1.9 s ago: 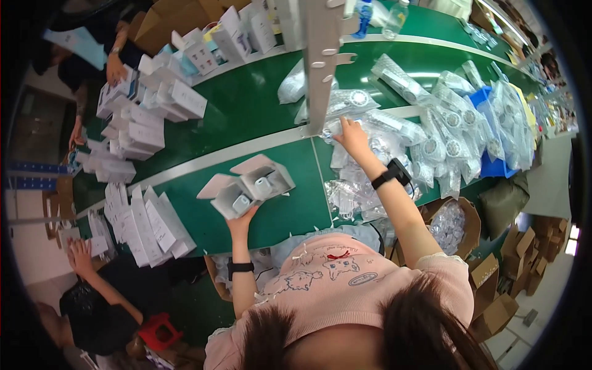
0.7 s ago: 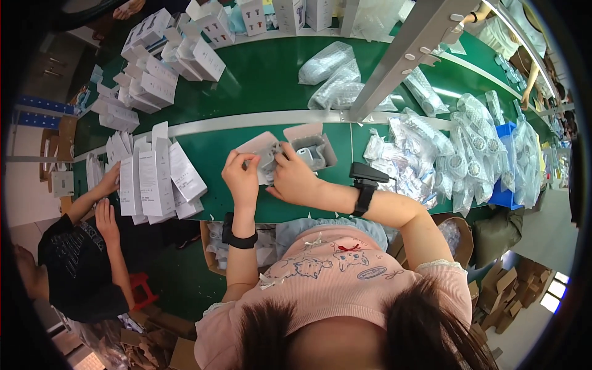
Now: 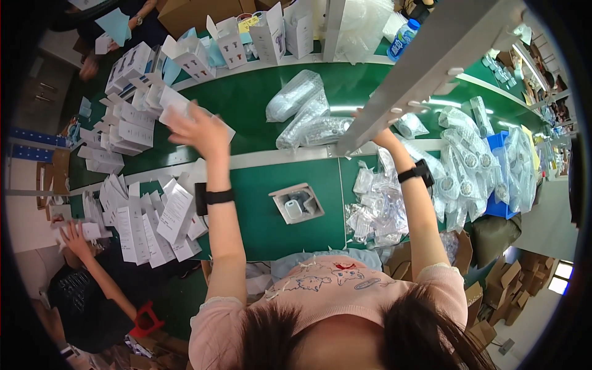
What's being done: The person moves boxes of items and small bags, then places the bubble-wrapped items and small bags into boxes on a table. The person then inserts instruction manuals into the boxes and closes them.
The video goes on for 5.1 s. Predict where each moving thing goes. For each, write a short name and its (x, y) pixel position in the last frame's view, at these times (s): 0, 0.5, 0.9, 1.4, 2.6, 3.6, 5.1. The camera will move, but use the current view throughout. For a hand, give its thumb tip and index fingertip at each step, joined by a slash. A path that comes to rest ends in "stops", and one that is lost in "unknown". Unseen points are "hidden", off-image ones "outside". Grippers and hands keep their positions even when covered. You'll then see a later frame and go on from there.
white product box: (196, 118) (176, 123) (176, 123) (176, 123) (176, 123) hidden hidden
small accessory bag: (183, 170) (169, 121) (169, 121) (169, 121) hidden hidden hidden
bunch of bubble-wrapped items: (305, 113) (293, 117) (279, 130) (269, 130) (258, 121) (163, 188) (401, 257)
bubble-wrapped item: (409, 125) (409, 125) (357, 101) (350, 170) (277, 120) hidden hidden
left hand: (218, 116)/(199, 104) (290, 125)/(281, 100) (262, 141)/(258, 124) (253, 134)/(239, 121) (242, 119)/(247, 112) (121, 190)/(111, 124) (388, 274)/(392, 269)
right hand: (362, 128)/(358, 113) (337, 121)/(334, 108) (375, 116)/(376, 99) (348, 176)/(344, 163) (274, 115)/(270, 101) (217, 331)/(193, 167) (367, 267)/(369, 265)

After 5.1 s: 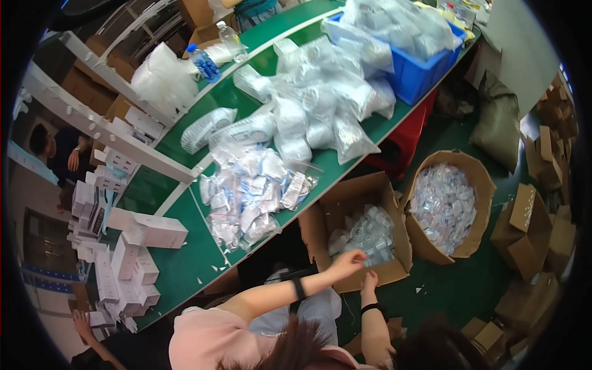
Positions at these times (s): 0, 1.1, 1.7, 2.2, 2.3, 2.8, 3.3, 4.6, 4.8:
small accessory bag: hidden hidden hidden hidden hidden hidden hidden (140, 213) (132, 233)
bunch of bubble-wrapped items: hidden (250, 112) (215, 120) (298, 130) (354, 194) (366, 247) (352, 241) hidden hidden
left hand: (359, 265)/(363, 257) (224, 117)/(226, 128) (199, 121)/(206, 121) (281, 126)/(267, 115) (340, 190)/(319, 168) (365, 261)/(360, 255) (319, 300)/(321, 293) (142, 240)/(139, 241) (141, 237)/(139, 238)
right hand: (367, 270)/(370, 267) (259, 86)/(272, 77) (202, 94)/(204, 101) (315, 106)/(317, 98) (393, 202)/(378, 184) (383, 263)/(378, 262) (353, 270)/(353, 267) (144, 212)/(137, 202) (142, 233)/(131, 230)

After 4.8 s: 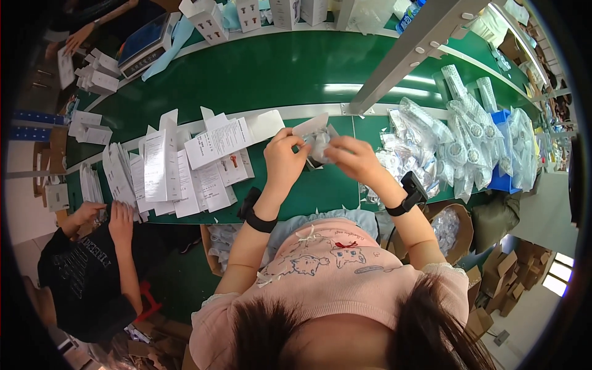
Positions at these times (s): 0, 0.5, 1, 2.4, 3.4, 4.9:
white product box: (315, 142) (316, 143) (152, 94) stops
white product box: (228, 138) (228, 138) (228, 138) (313, 142) (327, 144) (322, 142)
bubble-wrapped item: (426, 120) (426, 120) (426, 120) (423, 117) (345, 127) hidden
left hand: (307, 148)/(301, 146) (309, 149)/(302, 146) (286, 149)/(272, 131) (315, 159)/(296, 119) (337, 163)/(314, 147) (310, 137)/(302, 138)
right hand: (338, 156)/(334, 150) (336, 163)/(331, 155) (332, 174)/(329, 142) (414, 121)/(408, 105) (357, 144)/(358, 121) (335, 163)/(327, 155)

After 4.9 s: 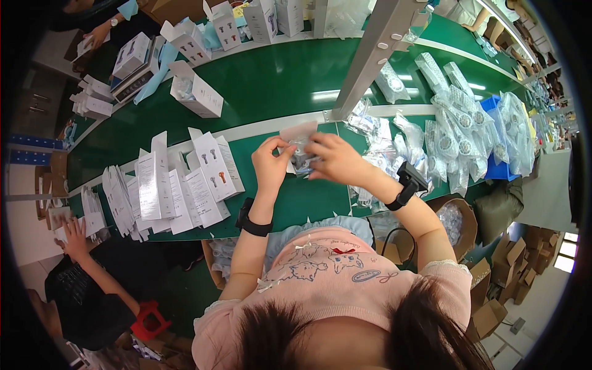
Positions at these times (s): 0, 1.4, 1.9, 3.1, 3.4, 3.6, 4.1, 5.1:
white product box: (301, 151) (142, 117) stops
white product box: (215, 166) (279, 181) (302, 163) (286, 142) (291, 149) (296, 155) (306, 152) (243, 62)
small accessory bag: (302, 157) (168, 99) (168, 99) (168, 99) (168, 99) (168, 99) (168, 99) hidden
small accessory bag: hidden hidden hidden (324, 110) (301, 148) (304, 152) (322, 153) (244, 73)
bubble-wrapped item: hidden (407, 123) (345, 129) (287, 155) (286, 157) (290, 155) (300, 154) hidden
left hand: (292, 147)/(284, 148) (282, 199)/(265, 161) (308, 178)/(289, 148) (300, 163)/(288, 149) (290, 161)/(284, 158) (294, 157)/(287, 155) (291, 152)/(285, 148) (235, 76)/(229, 79)
right hand: (318, 170)/(308, 162) (418, 114)/(427, 102) (363, 123)/(375, 109) (337, 119)/(336, 106) (333, 158)/(309, 154) (327, 161)/(306, 163) (338, 146)/(333, 135) (378, 105)/(377, 96)

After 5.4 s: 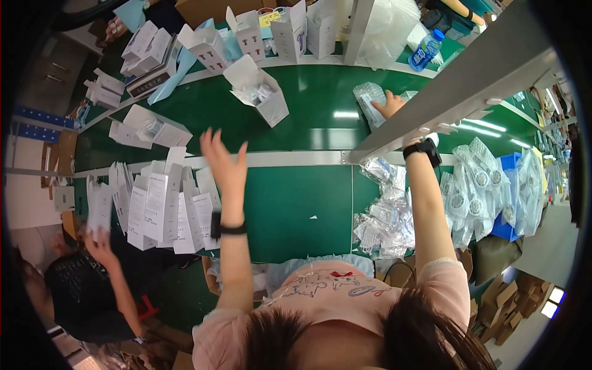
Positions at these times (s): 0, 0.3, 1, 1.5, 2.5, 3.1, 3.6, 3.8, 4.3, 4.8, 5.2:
white product box: (206, 211) (207, 211) (300, 220) (303, 221) (311, 208) (314, 205) (314, 214) (314, 211) (311, 209) (309, 146) (312, 93)
white product box: hidden hidden (240, 186) (240, 186) (240, 186) (240, 186) (240, 186) (240, 186) (240, 186) (250, 193) (284, 221)
small accessory bag: hidden hidden hidden hidden hidden hidden (430, 183) (451, 199) (312, 261) (316, 167) (321, 97)
bubble-wrapped item: (372, 104) (363, 104) (371, 239) (353, 226) (325, 222) (330, 213) (333, 225) (328, 232) hidden hidden hidden
bubble-wrapped item: (450, 174) (450, 174) (450, 174) (450, 174) (366, 108) (386, 171) (377, 176) stops
left hand: (242, 146)/(218, 131) (224, 215)/(212, 190) (304, 204)/(273, 176) (311, 215)/(293, 180) (314, 219)/(291, 199) (314, 222)/(294, 195) (306, 213)/(301, 209) (301, 201)/(294, 201) (300, 195)/(295, 193) (260, 200)/(251, 171) (295, 228)/(282, 194)
right hand: (375, 108)/(387, 92) (361, 108)/(374, 87) (381, 193)/(377, 181) (346, 192)/(355, 167) (384, 135)/(393, 121) (392, 179)/(398, 161) (421, 172)/(423, 162) (436, 171)/(449, 159) (320, 227)/(316, 216) (305, 163)/(322, 123) (309, 127)/(328, 102)

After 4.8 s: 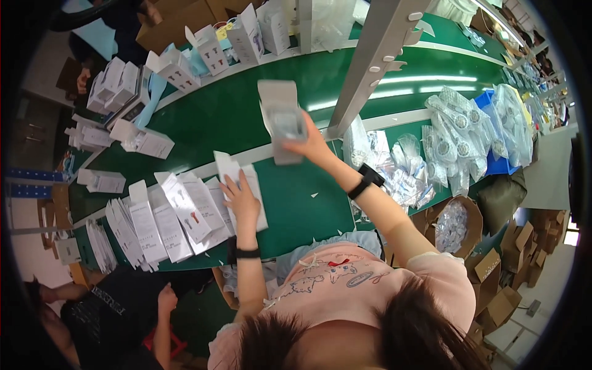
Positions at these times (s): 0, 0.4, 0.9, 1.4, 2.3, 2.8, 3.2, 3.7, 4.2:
white product box: (283, 123) (276, 80) (205, 118) stops
white product box: (242, 192) (281, 211) (289, 190) (304, 169) (313, 175) (315, 174) (313, 174) (317, 171) (284, 78)
white product box: hidden (190, 205) (190, 205) (190, 205) (190, 205) (190, 205) (190, 205) (190, 200) (283, 203)
small accessory bag: (288, 125) (280, 74) (255, 89) (255, 89) hidden hidden hidden hidden hidden
small accessory bag: hidden hidden hidden hidden (356, 144) (367, 148) (315, 178) (323, 178) (284, 84)
bubble-wrapped item: (356, 145) (356, 145) (356, 155) (362, 148) (311, 181) (309, 177) hidden hidden hidden
left hand: (254, 199)/(239, 172) (293, 216)/(273, 186) (299, 198)/(278, 163) (321, 191)/(289, 174) (319, 192)/(301, 176) (304, 175)/(296, 174) (304, 176)/(298, 173) (220, 191)/(187, 185) (294, 223)/(274, 199)
right hand: (286, 147)/(293, 108) (283, 116)/(294, 89) (346, 137)/(358, 111) (376, 146)/(403, 123) (360, 147)/(361, 132) (363, 151)/(372, 146) (335, 180)/(327, 176) (327, 194)/(326, 158) (282, 102)/(305, 72)

